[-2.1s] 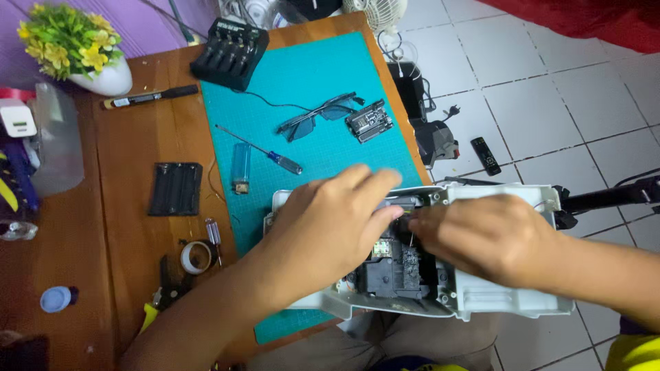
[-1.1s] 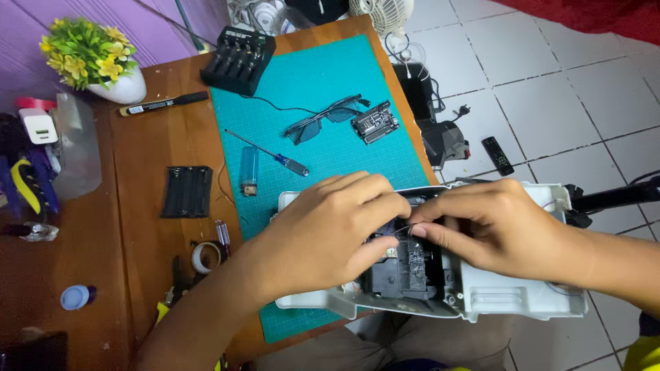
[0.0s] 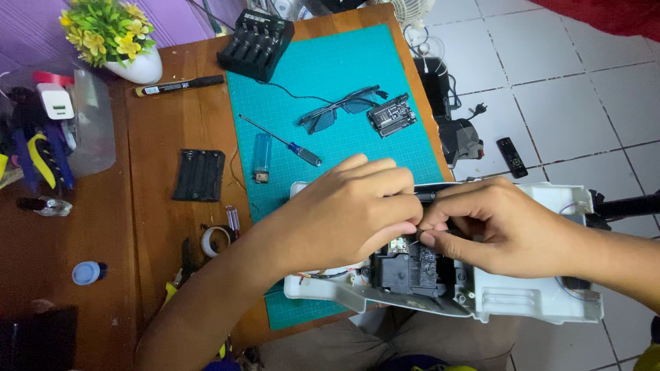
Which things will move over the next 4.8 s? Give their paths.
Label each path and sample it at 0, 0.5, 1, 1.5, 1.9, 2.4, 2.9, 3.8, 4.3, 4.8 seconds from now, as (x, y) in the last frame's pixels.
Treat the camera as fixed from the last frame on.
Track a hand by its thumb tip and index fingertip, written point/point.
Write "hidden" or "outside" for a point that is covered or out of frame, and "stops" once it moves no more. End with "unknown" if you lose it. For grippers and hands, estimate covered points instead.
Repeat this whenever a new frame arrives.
thin yellow and white wires: (418, 232) (416, 205) (409, 205) (404, 211) (402, 220) (399, 220) (401, 223) (395, 221) stops
left hand: (412, 233)/(408, 224) (405, 201)/(396, 201) (365, 231)/(366, 221) (376, 219)/(373, 220) (362, 222)/(358, 223) (378, 232)/(376, 219) (385, 238)/(380, 230) (384, 227)/(377, 221) (379, 231)/(367, 226) (390, 234)/(381, 233)
right hand: (429, 246)/(431, 242) (439, 219)/(434, 214) (432, 219)/(428, 204) (432, 219)/(417, 200) (426, 228)/(413, 211) (424, 226)/(414, 211) (421, 227)/(407, 206) (416, 226)/(404, 215) stops

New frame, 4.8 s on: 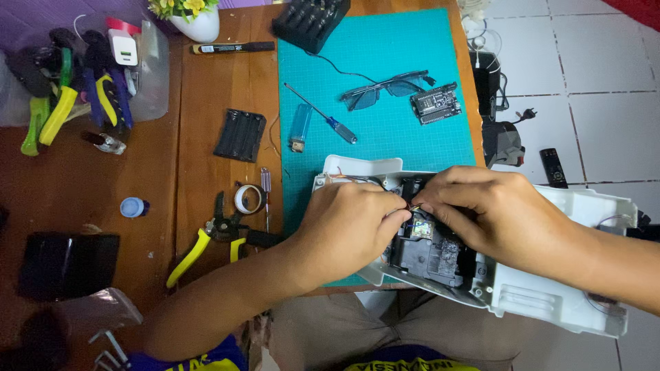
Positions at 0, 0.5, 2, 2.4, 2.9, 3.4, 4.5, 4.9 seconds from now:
left hand: (409, 215)/(400, 214) (412, 216)/(404, 214) (397, 213)/(391, 212) (398, 212)/(388, 210) (408, 209)/(406, 203) (411, 205)/(410, 200) (401, 196)/(401, 184) (405, 219)/(413, 210)

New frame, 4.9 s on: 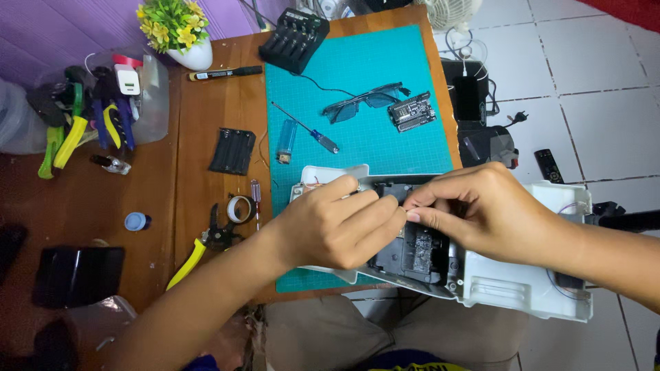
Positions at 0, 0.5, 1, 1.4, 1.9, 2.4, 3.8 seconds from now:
left hand: (387, 219)/(393, 210) (388, 219)/(392, 210) (394, 218)/(394, 223) (389, 225)/(399, 211) (395, 236)/(397, 219) (390, 210)/(388, 201) (403, 207)/(404, 210)
right hand: (414, 218)/(407, 209) (413, 220)/(403, 209) (428, 229)/(421, 214) (424, 223)/(419, 210) (420, 225)/(416, 217) (424, 212)/(420, 204) (432, 218)/(418, 201)

